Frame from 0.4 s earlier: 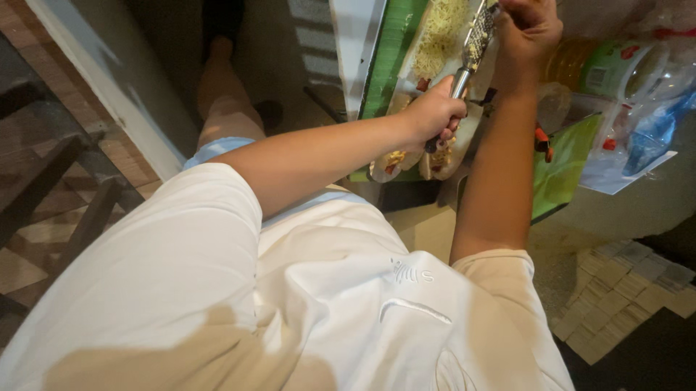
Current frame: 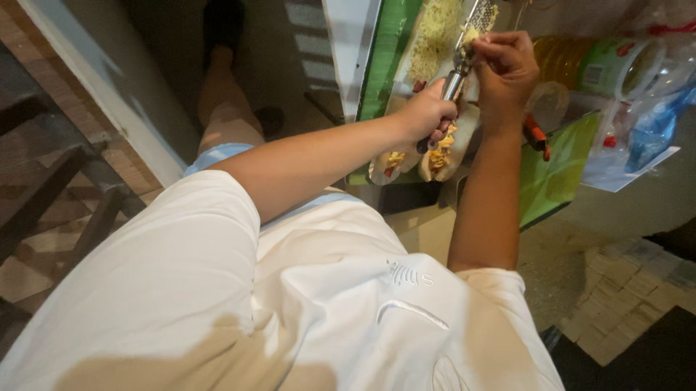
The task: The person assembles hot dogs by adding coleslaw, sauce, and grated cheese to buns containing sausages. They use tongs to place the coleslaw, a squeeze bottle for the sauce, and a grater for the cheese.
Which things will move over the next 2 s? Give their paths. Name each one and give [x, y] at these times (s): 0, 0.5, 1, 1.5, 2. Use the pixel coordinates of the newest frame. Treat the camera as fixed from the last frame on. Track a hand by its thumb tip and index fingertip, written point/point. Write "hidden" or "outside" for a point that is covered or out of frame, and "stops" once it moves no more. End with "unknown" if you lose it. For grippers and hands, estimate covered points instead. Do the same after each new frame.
metal cheese grater with handle: [463, 59] [445, 66] [435, 72] [417, 109] [365, 132]
small piece of cheese: [471, 38] [454, 43] [445, 61] [430, 101] [378, 137]
left hand: [456, 112]/[456, 94] [441, 114]/[445, 97] [430, 114]/[436, 97] [403, 158]/[408, 141] [341, 150]/[341, 149]
right hand: [471, 44]/[475, 34] [464, 51]/[465, 42] [445, 73]/[453, 55] [426, 117]/[441, 98] [371, 147]/[387, 132]

